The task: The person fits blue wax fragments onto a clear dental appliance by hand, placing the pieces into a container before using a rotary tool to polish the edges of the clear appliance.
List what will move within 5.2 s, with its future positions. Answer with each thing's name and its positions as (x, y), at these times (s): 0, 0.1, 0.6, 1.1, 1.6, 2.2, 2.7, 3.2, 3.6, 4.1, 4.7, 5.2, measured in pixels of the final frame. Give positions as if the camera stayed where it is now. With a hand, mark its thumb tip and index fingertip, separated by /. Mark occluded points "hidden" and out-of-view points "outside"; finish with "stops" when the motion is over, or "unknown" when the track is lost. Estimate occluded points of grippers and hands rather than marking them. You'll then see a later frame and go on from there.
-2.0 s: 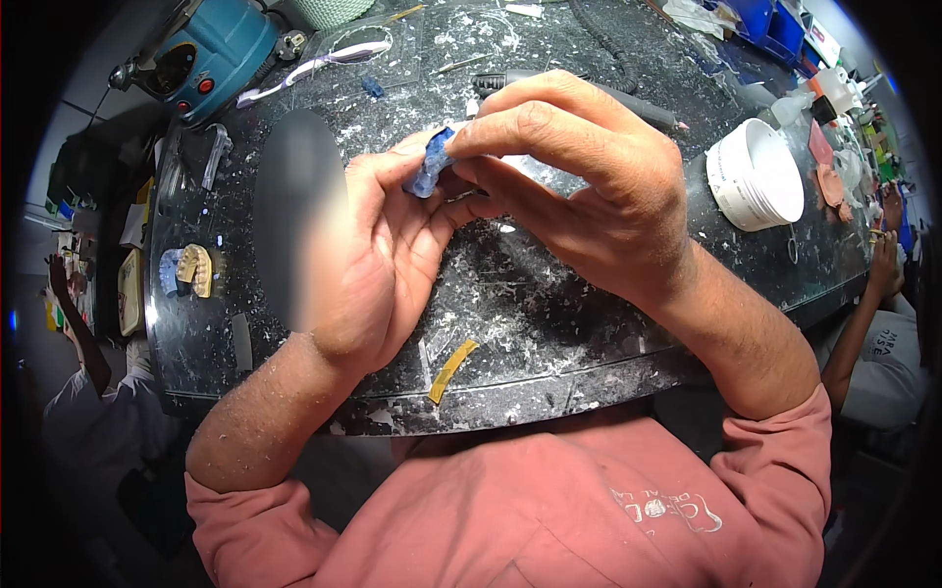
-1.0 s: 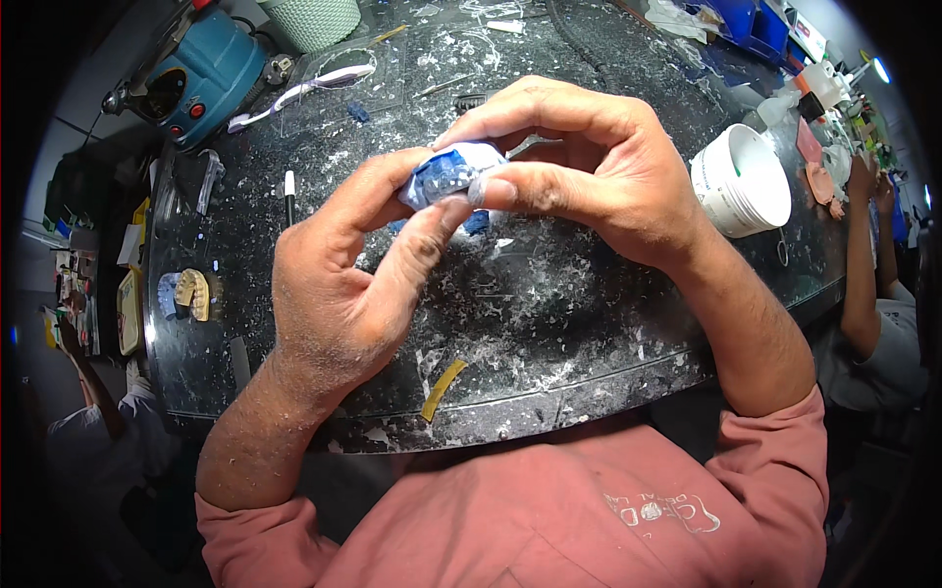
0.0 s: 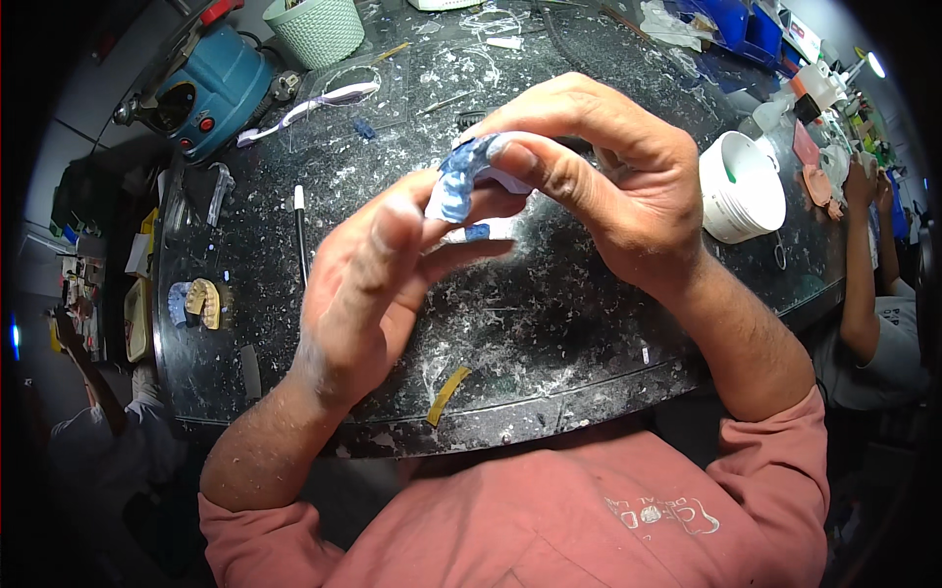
blue dental cast: (471, 171) (468, 176) (491, 215) (512, 238) (485, 217) (478, 204) (448, 208) (452, 233) (442, 231) (420, 209) (390, 191) (409, 231)
clear dental aligner: (458, 171) (451, 173) (461, 204) hidden hidden hidden hidden hidden hidden hidden hidden (408, 237)
dark blue wax fragment: (461, 150) hidden hidden hidden hidden (461, 206) (433, 229) (453, 197) (454, 236) (424, 192) (389, 172) (405, 188)
left hand: (397, 207)/(484, 169) (356, 182)/(483, 164) (408, 185)/(500, 192) (435, 207)/(527, 231) (433, 202)/(519, 213) (455, 228)/(494, 180) (432, 237)/(462, 162) (435, 270)/(467, 180) (450, 265)/(480, 173) (377, 186)/(464, 170) (348, 170)/(432, 155) (376, 192)/(444, 158)
right hand: (506, 180)/(488, 156) (496, 174)/(485, 155) (485, 215)/(460, 174) (582, 104)/(574, 70) (499, 204)/(485, 174) (506, 161)/(493, 147) (499, 191)/(491, 176) (505, 196)/(495, 183) (499, 217)/(483, 212) (539, 146)/(546, 143) (543, 173)/(527, 156) (470, 213)/(438, 197)

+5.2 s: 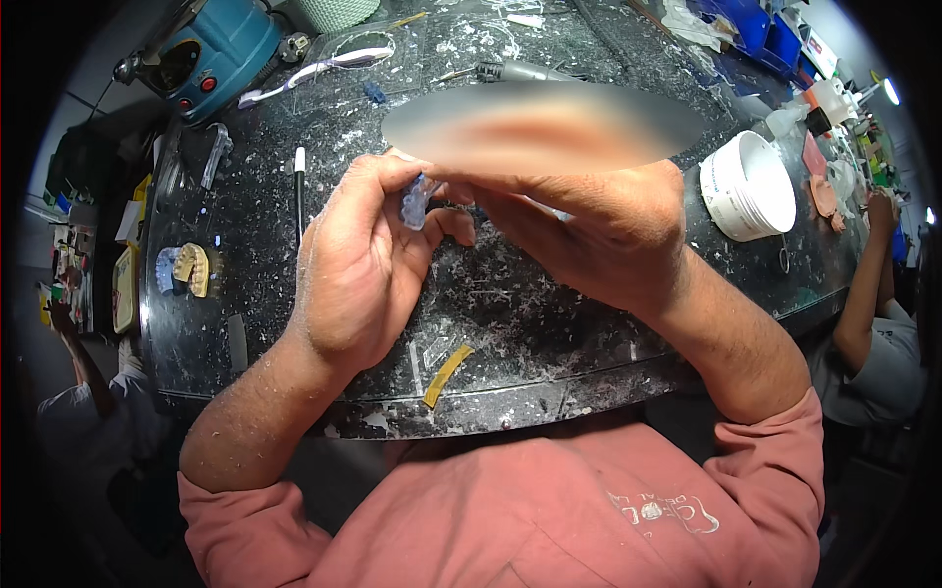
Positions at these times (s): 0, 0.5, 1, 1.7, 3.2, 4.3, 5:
blue dental cast: (417, 198) (425, 196) (427, 201) (459, 176) (497, 202) (476, 111) (511, 162)
clear dental aligner: (415, 204) (424, 203) (426, 206) (453, 164) (478, 237) (448, 117) (489, 152)
dark blue wax fragment: (415, 154) (435, 173) (438, 178) hidden (466, 218) hidden hidden
left hand: (384, 155)/(458, 126) (392, 156)/(462, 131) (394, 183)/(456, 145) (435, 195)/(474, 142) (488, 276)/(443, 173) (385, 173)/(458, 128) (387, 134)/(508, 145)
right hand: (484, 183)/(454, 162) (486, 183)/(477, 163) (490, 183)/(474, 165) (485, 189)/(498, 157) (530, 281)/(490, 148) (517, 151)/(511, 115) (486, 171)/(488, 127)

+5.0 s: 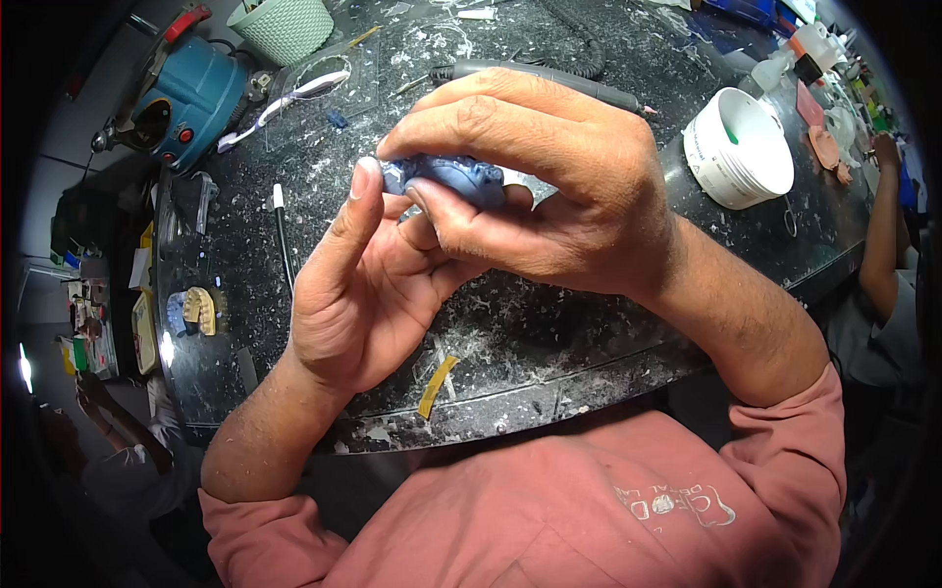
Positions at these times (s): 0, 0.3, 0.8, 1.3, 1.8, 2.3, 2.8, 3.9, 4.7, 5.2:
blue dental cast: (446, 178) (451, 186) (432, 200) (431, 158) (398, 178) (370, 196) hidden hidden hidden hidden
clear dental aligner: (434, 168) (432, 176) (465, 123) (503, 67) (417, 203) (366, 142) (373, 154) (354, 199) (363, 232) (361, 230)
gray rotary handpiece: (552, 78) (552, 78) (552, 78) (552, 78) (552, 78) (534, 96) (695, 102) (562, 158) (529, 307) (527, 306)
dark blue wax fragment: hidden hidden hidden (420, 132) (406, 275) (406, 275) (406, 275) hidden hidden hidden
left hand: (337, 167)/(459, 153) (345, 172)/(453, 153) (385, 187)/(472, 177) (386, 181)/(437, 132) (385, 187)/(406, 156) (346, 169)/(327, 111) (322, 180)/(345, 126) (391, 239)/(364, 130) (358, 266)/(338, 161) (365, 265)/(348, 158)
right hand: (429, 189)/(419, 147) (451, 189)/(419, 150) (454, 208)/(453, 175) (515, 89)/(519, 47) (448, 172)/(434, 129) (533, 115)/(582, 120) (555, 62)/(503, 25) (466, 187)/(467, 75) (455, 340)/(428, 239) (452, 317)/(462, 207)

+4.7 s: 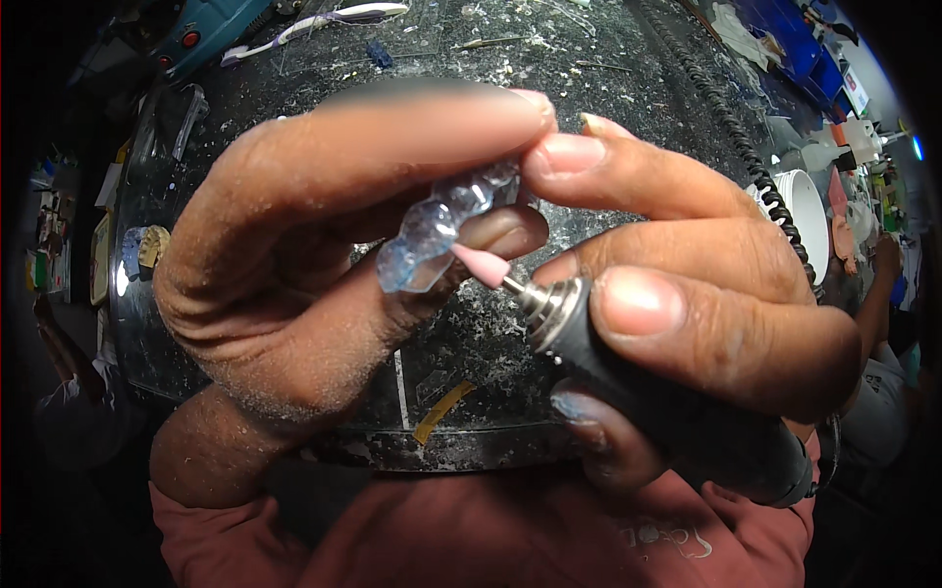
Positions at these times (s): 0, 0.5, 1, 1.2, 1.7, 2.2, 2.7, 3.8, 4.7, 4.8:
clear dental aligner: (442, 223) (441, 219) (443, 218) (436, 222) (431, 230) (429, 230) (440, 215) (432, 190) (430, 200) (433, 198)
gray rotary handpiece: (670, 397) (661, 389) (656, 391) (654, 391) (645, 402) (641, 400) (642, 389) (652, 387) (668, 378) (663, 382)
left hand: (439, 285)/(413, 98) (450, 286)/(432, 99) (458, 260)/(445, 107) (437, 245)/(415, 112) (456, 299)/(375, 97) (470, 318)/(374, 95) (482, 303)/(399, 99) (465, 224)/(417, 101) (453, 236)/(419, 135) (448, 214)/(412, 132)
right hand: (554, 413)/(609, 294) (550, 378)/(645, 252) (547, 365)/(623, 248) (547, 364)/(617, 248) (527, 352)/(591, 235) (521, 336)/(569, 223) (525, 326)/(570, 220) (520, 336)/(568, 230) (521, 335)/(553, 228) (522, 338)/(556, 230)

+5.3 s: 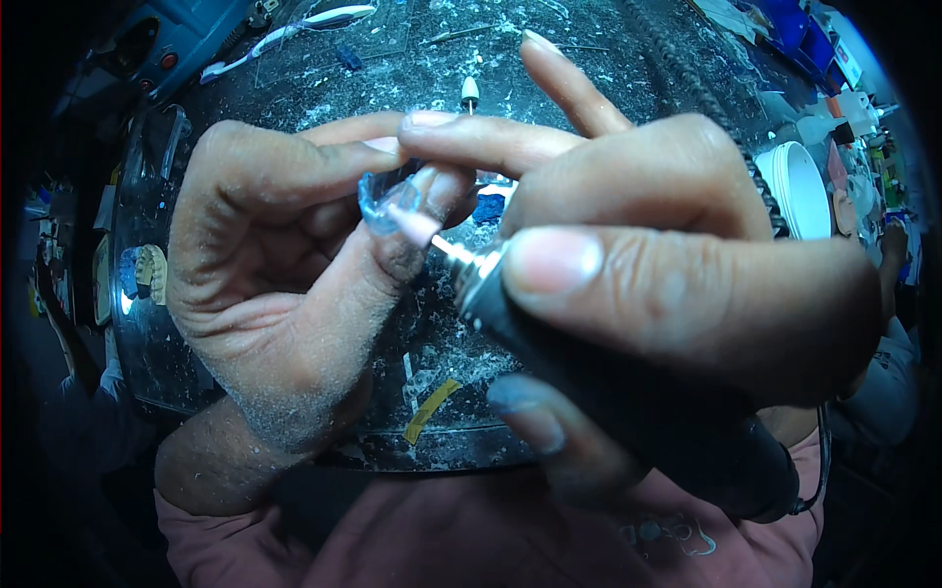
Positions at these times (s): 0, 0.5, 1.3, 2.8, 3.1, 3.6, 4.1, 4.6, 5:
clear dental aligner: (389, 200) (389, 207) (380, 172) hidden (387, 201) stops
gray rotary handpiece: (633, 385) (644, 376) (651, 366) (635, 376) stops
left hand: (402, 228)/(364, 175) (393, 221)/(364, 165) (341, 235)/(307, 87) unknown
right hand: (480, 331)/(511, 219) (477, 335)/(499, 222) (491, 342)/(518, 237) (440, 338)/(453, 261) (436, 330)/(446, 253) (449, 331)/(464, 239) (465, 323)/(480, 220) (477, 320)/(497, 208) (481, 318)/(511, 199)

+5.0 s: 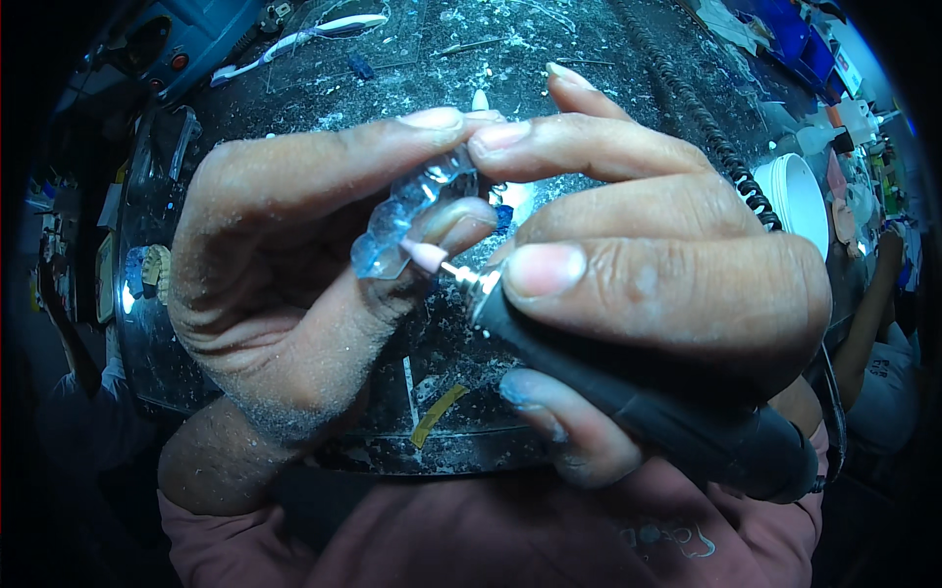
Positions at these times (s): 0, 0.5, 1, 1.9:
clear dental aligner: (411, 209) (406, 207) (411, 203) (430, 236)
gray rotary handpiece: (645, 382) (641, 388) (640, 387) (759, 271)
left hand: (437, 283)/(401, 131) (429, 283)/(402, 129) (433, 292)/(404, 136) (368, 218)/(475, 169)
right hand: (496, 328)/(529, 215) (499, 320)/(533, 200) (504, 321)/(539, 198) (635, 264)/(590, 40)

